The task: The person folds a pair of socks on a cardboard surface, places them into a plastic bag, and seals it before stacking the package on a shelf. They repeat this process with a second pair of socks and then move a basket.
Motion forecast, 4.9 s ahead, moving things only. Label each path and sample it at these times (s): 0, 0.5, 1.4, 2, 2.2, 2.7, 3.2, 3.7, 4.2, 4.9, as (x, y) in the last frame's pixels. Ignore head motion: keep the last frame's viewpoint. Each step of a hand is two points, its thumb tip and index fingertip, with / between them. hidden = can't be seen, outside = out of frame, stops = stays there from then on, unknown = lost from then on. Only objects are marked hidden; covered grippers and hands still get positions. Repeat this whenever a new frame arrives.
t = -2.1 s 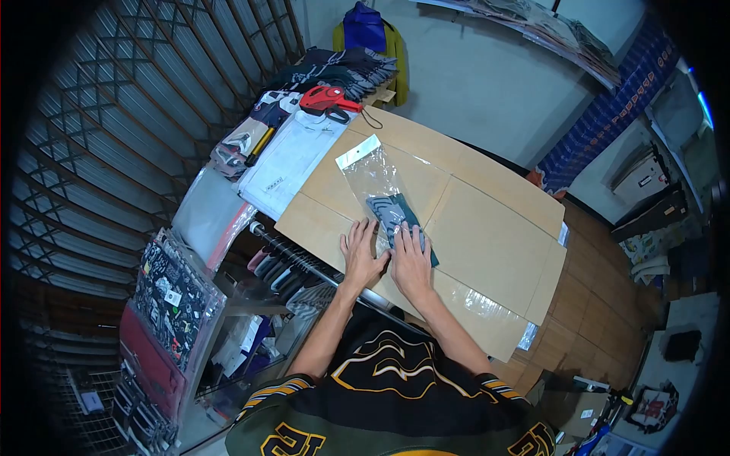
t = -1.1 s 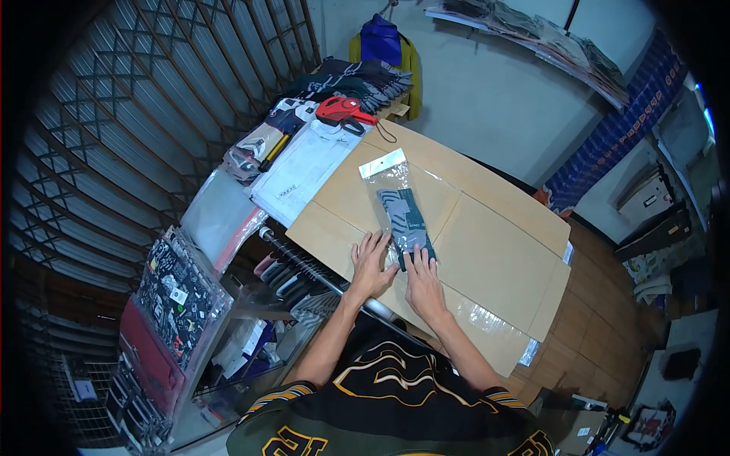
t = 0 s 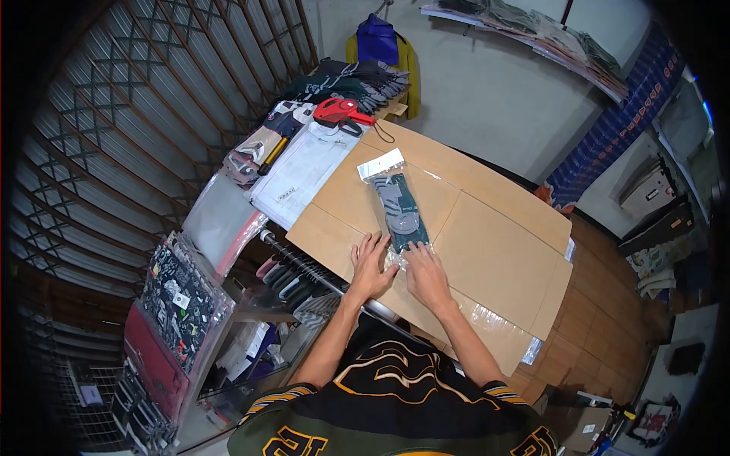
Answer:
green and grey socks: (400, 212) (400, 213) (407, 215) (405, 215) (405, 215) (405, 217) (407, 219) (415, 234) (449, 280) (438, 272)
clear plastic bag with white header: (397, 207) (398, 207) (404, 210) (403, 207) (403, 207) (403, 208) (405, 210) (414, 226) (449, 285) (440, 283)
left hand: (398, 269)/(386, 236) (394, 254)/(377, 231) (391, 261)/(392, 254) (388, 251)/(385, 255) (387, 248)/(383, 256) (387, 246)/(382, 254) (392, 258)/(394, 248) (399, 264)/(401, 254) (426, 236)/(421, 227) (401, 243)/(392, 238)
right hand: (409, 268)/(408, 252) (430, 240)/(436, 240) (437, 252)/(431, 247) (432, 247)/(435, 249) (431, 245)/(435, 249) (430, 237)/(435, 248) (435, 239)/(439, 249) (428, 266)/(437, 246) (448, 231)/(460, 215) (412, 271)/(417, 248)

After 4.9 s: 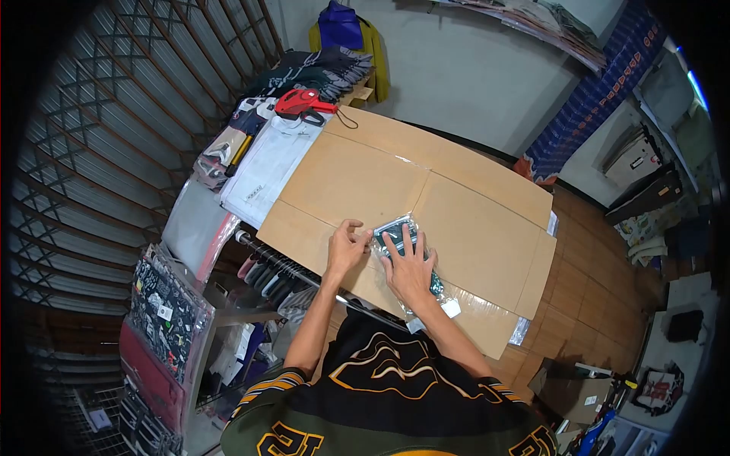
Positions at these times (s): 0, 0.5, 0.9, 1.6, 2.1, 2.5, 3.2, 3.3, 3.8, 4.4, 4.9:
green and grey socks: (411, 258) (411, 260) (411, 260) (404, 258) (350, 297) (264, 386) (192, 440) (184, 434) (155, 432) (148, 425) (146, 428)
clear plastic bag with white header: (414, 269) (415, 272) (416, 271) (410, 269) (358, 298) (272, 380) (183, 435) (174, 430) (147, 435) stops
left hand: (370, 232)/(361, 227) (359, 228)/(351, 223) (371, 223)/(367, 219) (381, 235)/(376, 233) (306, 302)/(309, 299) (227, 424)/(230, 418) outside outside outside (151, 455)/outside outside
right hand: (383, 259)/(386, 235) (383, 259)/(385, 236) (383, 259)/(385, 236) (381, 265)/(399, 229) (347, 303)/(362, 262) (277, 382)/(270, 368) outside outside (158, 447)/(144, 442) (137, 423)/(121, 399) (135, 426)/(121, 404)

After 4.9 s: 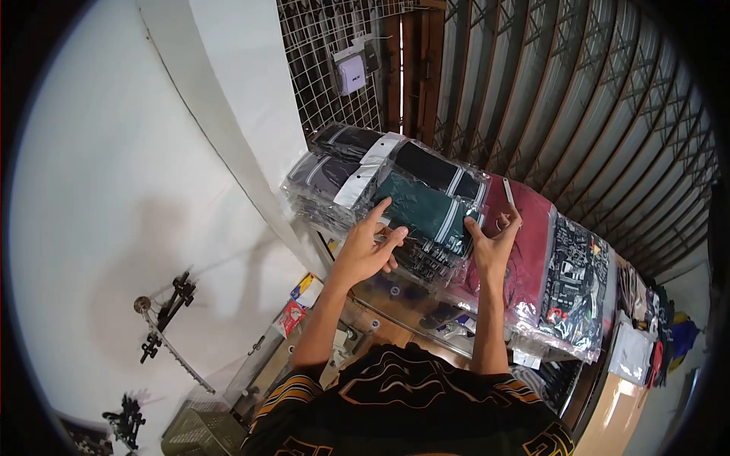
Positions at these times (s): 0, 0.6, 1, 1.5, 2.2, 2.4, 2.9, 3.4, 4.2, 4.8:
left hand: (405, 232)/(390, 202) (387, 216)/(381, 189) (379, 204)/(375, 178) (396, 166)/(400, 141) unknown
right hand: (468, 218)/(508, 204) (471, 223)/(508, 214) (473, 221)/(513, 212) (397, 171)/(418, 146) (390, 182)/(410, 159) (390, 178)/(412, 155) (482, 242)/(500, 218) (472, 396)/(473, 394) outside outside

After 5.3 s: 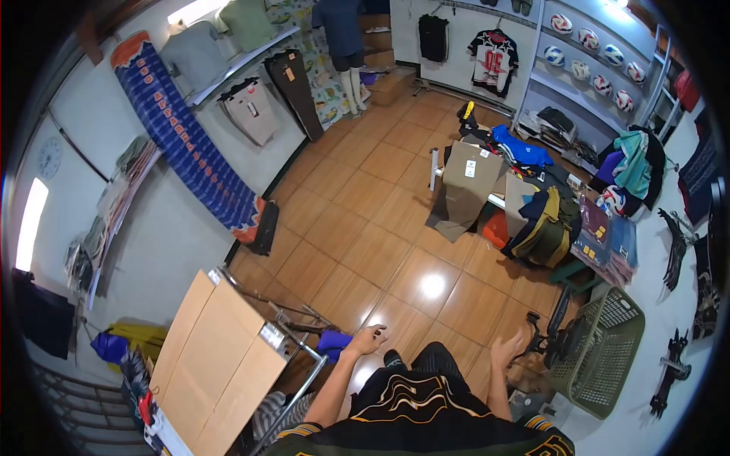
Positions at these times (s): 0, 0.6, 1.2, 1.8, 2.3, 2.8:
green basket on wheeled cart: (598, 351) (607, 304) (588, 320) (554, 275) (482, 235) (412, 205)
left hand: (388, 337)/(385, 328) (397, 306)/(391, 302) (454, 212)/(452, 210) (424, 189)/(429, 190) (379, 198)/(400, 192) (334, 188)/(350, 186)
right hand: (502, 337)/(522, 327) (548, 300)/(560, 307) (527, 283)/(537, 288) (469, 238)/(474, 249) (384, 217)/(393, 231) (328, 200)/(334, 208)

